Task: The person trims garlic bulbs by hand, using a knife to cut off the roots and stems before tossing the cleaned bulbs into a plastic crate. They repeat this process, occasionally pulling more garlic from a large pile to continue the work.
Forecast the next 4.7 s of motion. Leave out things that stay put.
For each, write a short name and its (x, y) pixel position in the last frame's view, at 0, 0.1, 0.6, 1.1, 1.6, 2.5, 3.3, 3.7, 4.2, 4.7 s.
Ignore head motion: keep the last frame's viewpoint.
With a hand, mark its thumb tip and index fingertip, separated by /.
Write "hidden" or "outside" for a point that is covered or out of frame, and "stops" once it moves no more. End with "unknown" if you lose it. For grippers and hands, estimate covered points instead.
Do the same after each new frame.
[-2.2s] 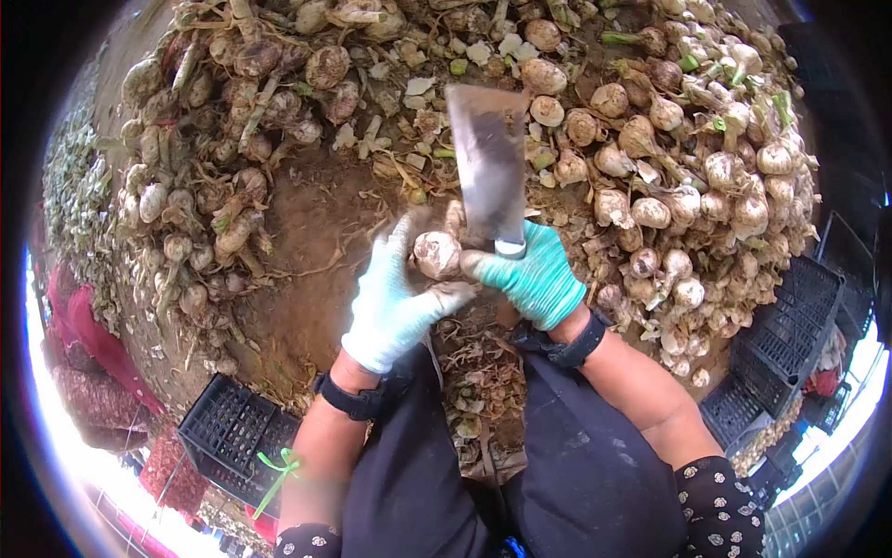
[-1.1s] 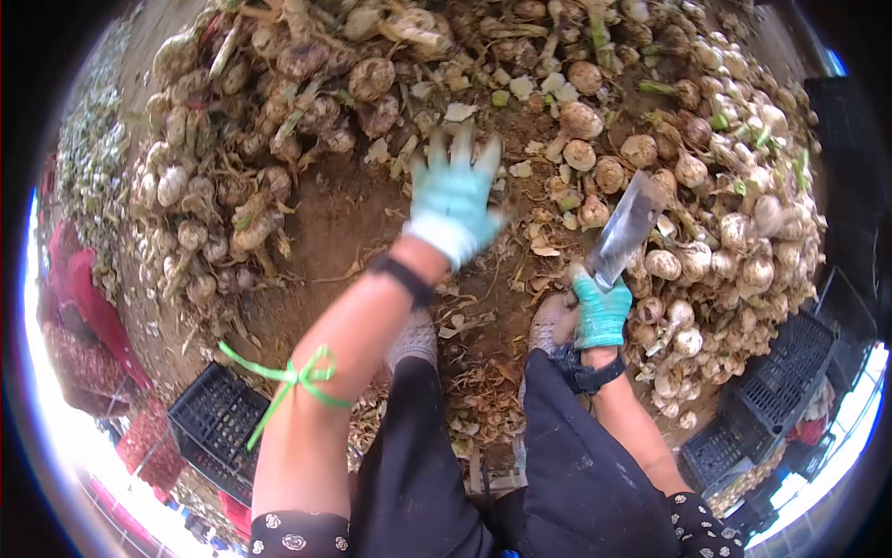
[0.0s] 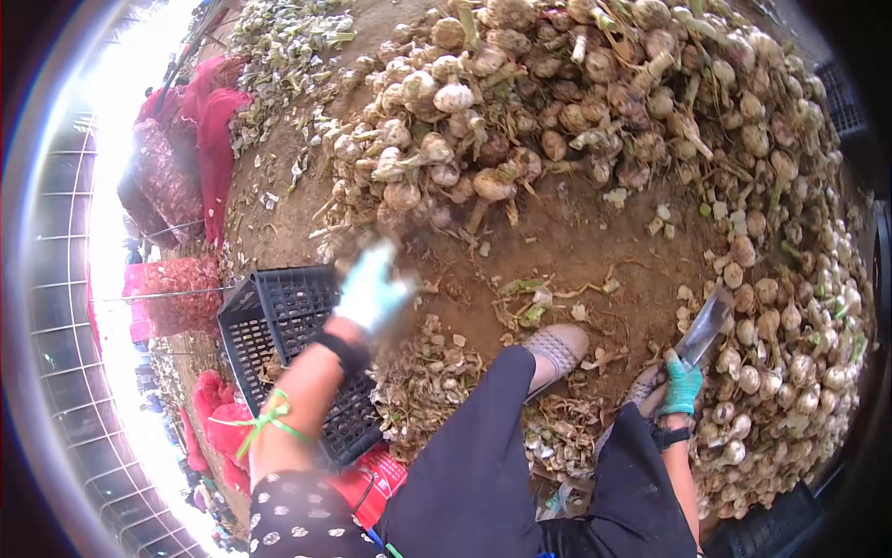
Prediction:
steel cleaver: (704, 328) (702, 324) (701, 326) (700, 332) (671, 328) (690, 343) (722, 301) (629, 355) (679, 308) (692, 324)
garlic bulb: hidden hidden hidden hidden hidden hidden (557, 299) (668, 318) (669, 331) (660, 355)
left hand: (416, 280)/(392, 241) (373, 196)/(334, 162) (439, 207)/(431, 195) (339, 214)/(304, 197) (366, 236)/(365, 231) (377, 336)/(347, 321) (571, 325)/(557, 277) (674, 317)/(674, 293) (678, 364)/(675, 306) (670, 372)/(668, 317)
right hand: (670, 352)/(672, 356) (671, 346)/(673, 351) (672, 343)/(672, 353) (671, 350)/(674, 352) (643, 355)/(648, 358) (658, 367)/(658, 371) (681, 342)/(683, 339) (675, 376)/(684, 359) (687, 356)/(699, 345) (694, 342)/(694, 348)

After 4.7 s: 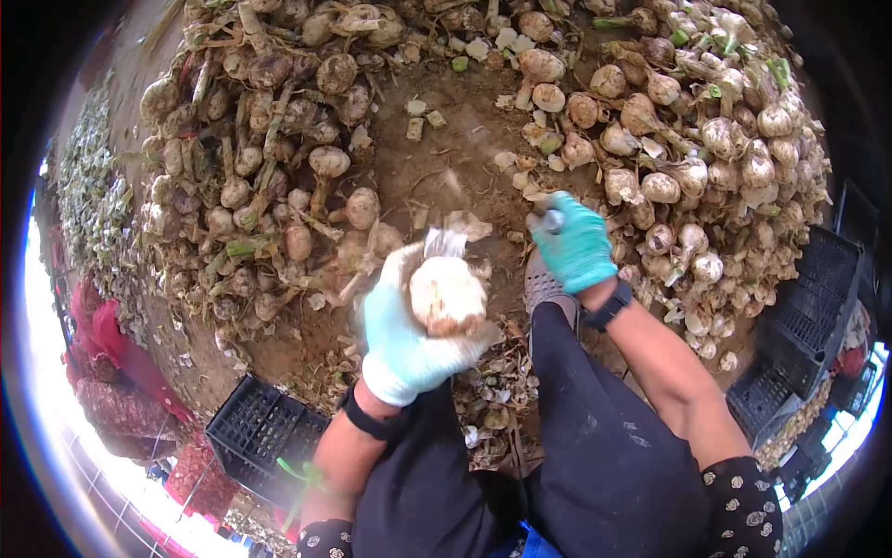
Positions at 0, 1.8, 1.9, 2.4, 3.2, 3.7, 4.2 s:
steel cleaver: (519, 195) (400, 288) (397, 310) (561, 134) (544, 174) (516, 183) (408, 312)
garlic bulb: (362, 208) (415, 235) (416, 246) (450, 254) (382, 252) hidden hidden
garlic bulb: hidden hidden hidden hidden hidden (392, 245) (425, 248)
left hand: (476, 304)/(431, 242) (386, 256)/(401, 211) (391, 245)/(415, 210) (491, 291)/(447, 211) (411, 247)/(407, 219) (389, 267)/(380, 217) (399, 242)/(414, 209)
right hand: (535, 213)/(544, 217) (490, 286)/(480, 250) (485, 286)/(481, 265) (530, 211)/(536, 212) (547, 231)/(561, 217) (522, 240)/(539, 221) (498, 292)/(487, 266)

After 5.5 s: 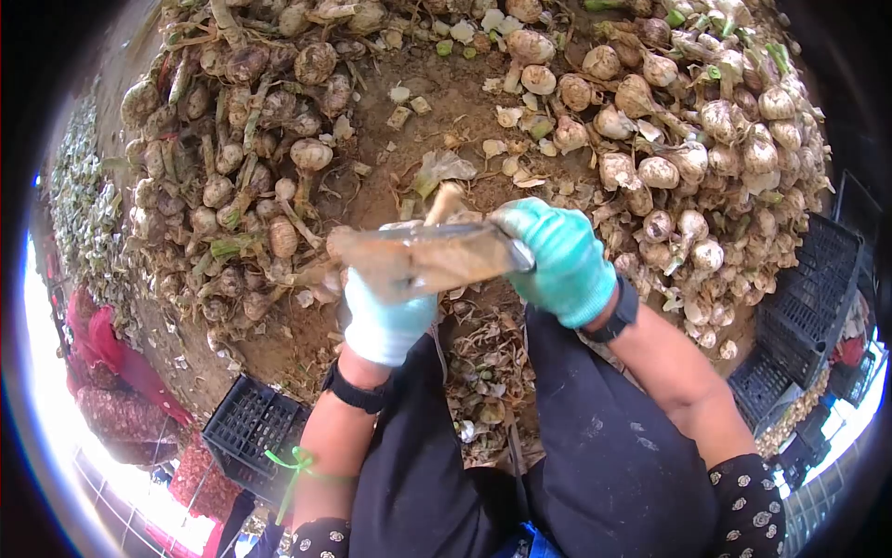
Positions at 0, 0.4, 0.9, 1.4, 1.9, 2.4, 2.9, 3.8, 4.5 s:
steel cleaver: (425, 258) (540, 136) (480, 176) (407, 293) (463, 166) (442, 169) (523, 149) (390, 250) (514, 173)
garlic bulb: (415, 237) (756, 89) hidden hidden hidden hidden hidden hidden hidden
garlic bulb: hidden hidden (441, 246) (402, 239) (420, 303) (422, 270) (420, 223) hidden hidden
garlic bulb: (341, 243) (341, 243) (341, 243) (341, 243) (341, 243) (341, 243) (341, 243) (344, 242) (456, 338)
left hand: (425, 257)/(426, 237) (455, 233)/(427, 196) (462, 267)/(433, 216) (405, 258)/(392, 199) (456, 319)/(409, 237) (390, 245)/(393, 225) (390, 249)/(371, 196) (350, 285)/(332, 221) (469, 376)/(451, 290)
right hand: (506, 244)/(507, 214) (533, 207)/(549, 195) (515, 238)/(532, 224) (499, 282)/(485, 247) (509, 218)/(510, 214) (443, 286)/(447, 236) (520, 223)/(534, 200) (445, 270)/(448, 244) (513, 201)/(517, 187)

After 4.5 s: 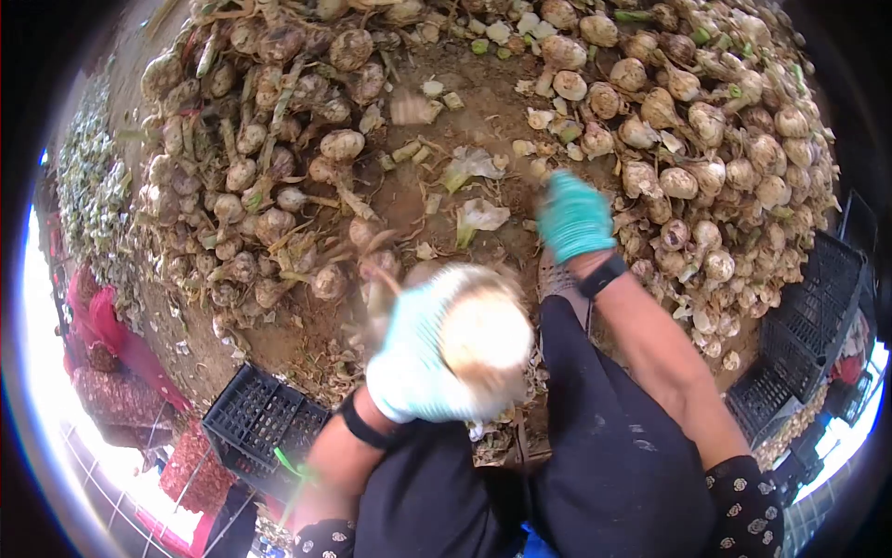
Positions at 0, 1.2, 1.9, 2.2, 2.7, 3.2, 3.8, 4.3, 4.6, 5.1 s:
steel cleaver: (544, 174) (600, 131) (410, 271) (409, 303) (464, 178) (423, 281) (528, 132) (452, 230) (521, 136) (502, 175)
garlic bulb: (485, 332) (782, 171) hidden hidden hidden hidden hidden hidden hidden hidden
garlic bulb: (365, 232) (365, 232) (402, 225) (416, 238) (479, 300) (449, 224) (481, 241) (423, 252) (620, 197) hidden
left hand: (506, 368)/(494, 282) (444, 240)/(425, 190) (416, 267)/(403, 216) (397, 244)/(414, 205) (506, 352)/(493, 264) (493, 264)/(431, 194) (503, 275)/(433, 190) (431, 251)/(435, 231) (454, 255)/(454, 177) (393, 295)/(370, 259)
right hand: (541, 202)/(546, 188) (573, 196)/(579, 189) (490, 273)/(488, 250) (502, 278)/(498, 260) (526, 220)/(522, 199) (520, 279)/(506, 238) (497, 237)/(500, 217) (518, 232)/(521, 220) (547, 216)/(554, 202) (522, 234)/(536, 219)

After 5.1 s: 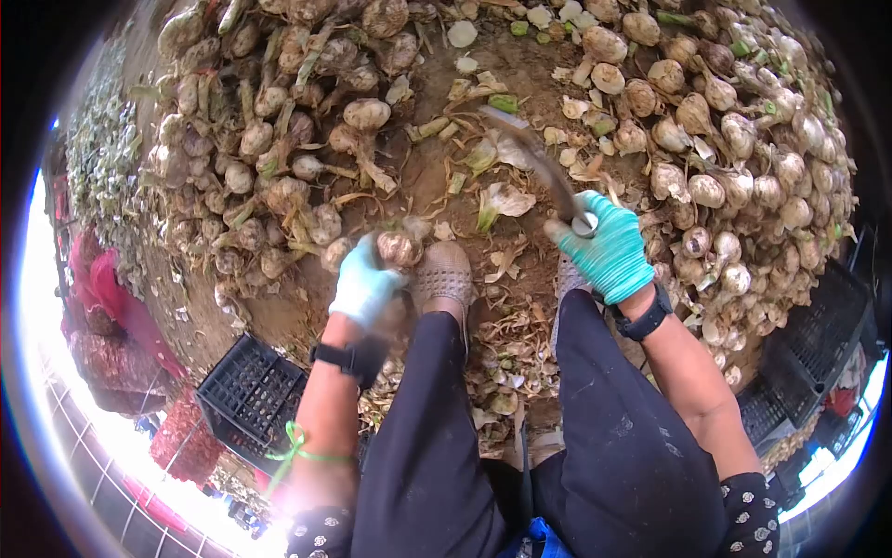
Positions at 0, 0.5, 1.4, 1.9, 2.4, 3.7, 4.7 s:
steel cleaver: (537, 160) (427, 293) (575, 123) (464, 212) (567, 132) (591, 190) (585, 127)
garlic bulb: (399, 248) (442, 236) (492, 232) (447, 243) (801, 194) hidden hidden
garlic bulb: (336, 254) (336, 254) (336, 254) (336, 254) (336, 254) (522, 305) (714, 206)
left hand: (407, 275)/(386, 235) (355, 263)/(416, 208) (518, 278)/(452, 181) (470, 262)/(462, 215) (502, 292)/(506, 194) (515, 261)/(531, 253) (506, 221)/(458, 115)
right hand: (552, 223)/(566, 209) (523, 280)/(516, 256) (539, 222)/(534, 217) (536, 245)/(542, 206) (561, 207)/(568, 193) (587, 196)/(592, 193) (563, 198)/(573, 181)

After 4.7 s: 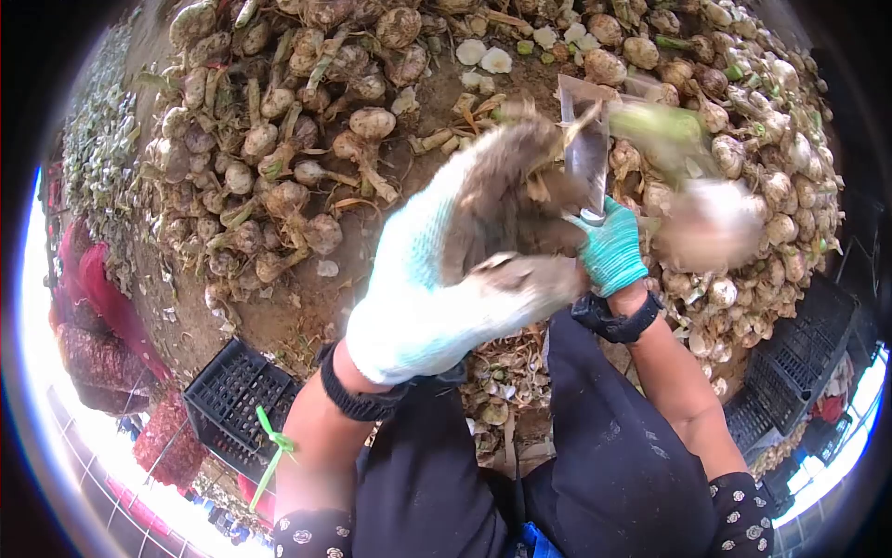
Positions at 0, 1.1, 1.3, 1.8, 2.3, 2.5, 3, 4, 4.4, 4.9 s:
steel cleaver: (585, 146) (433, 284) (534, 160) (530, 155) (592, 138) (605, 152) (595, 167) (425, 306) (434, 314) (537, 156)
garlic bulb: (372, 123) (480, 215) (512, 279) (478, 270) (602, 214) hidden hidden hidden hidden hidden
garlic bulb: (348, 145) (348, 145) (348, 145) (348, 145) (348, 145) (363, 141) (419, 148) (528, 172) stops
garlic bulb: hidden hidden hidden hidden hidden hidden (230, 298) (440, 254) (453, 253) (487, 256)
left hand: (524, 233)/(480, 132) (453, 218)/(473, 183) (539, 289)/(509, 219) (458, 226)/(460, 198) (532, 236)/(509, 159) (380, 146)/(339, 134) (238, 325)/(225, 289) (413, 273)/(424, 234) (452, 280)/(455, 251) (503, 286)/(449, 207)
right hand: (562, 214)/(572, 198) (534, 270)/(531, 248) (568, 213)/(573, 207) (522, 280)/(524, 233) (574, 217)/(584, 203) (576, 218)/(584, 208) (566, 235)/(576, 226) (520, 304)/(507, 271) (520, 287)/(514, 262) (499, 264)/(505, 242)

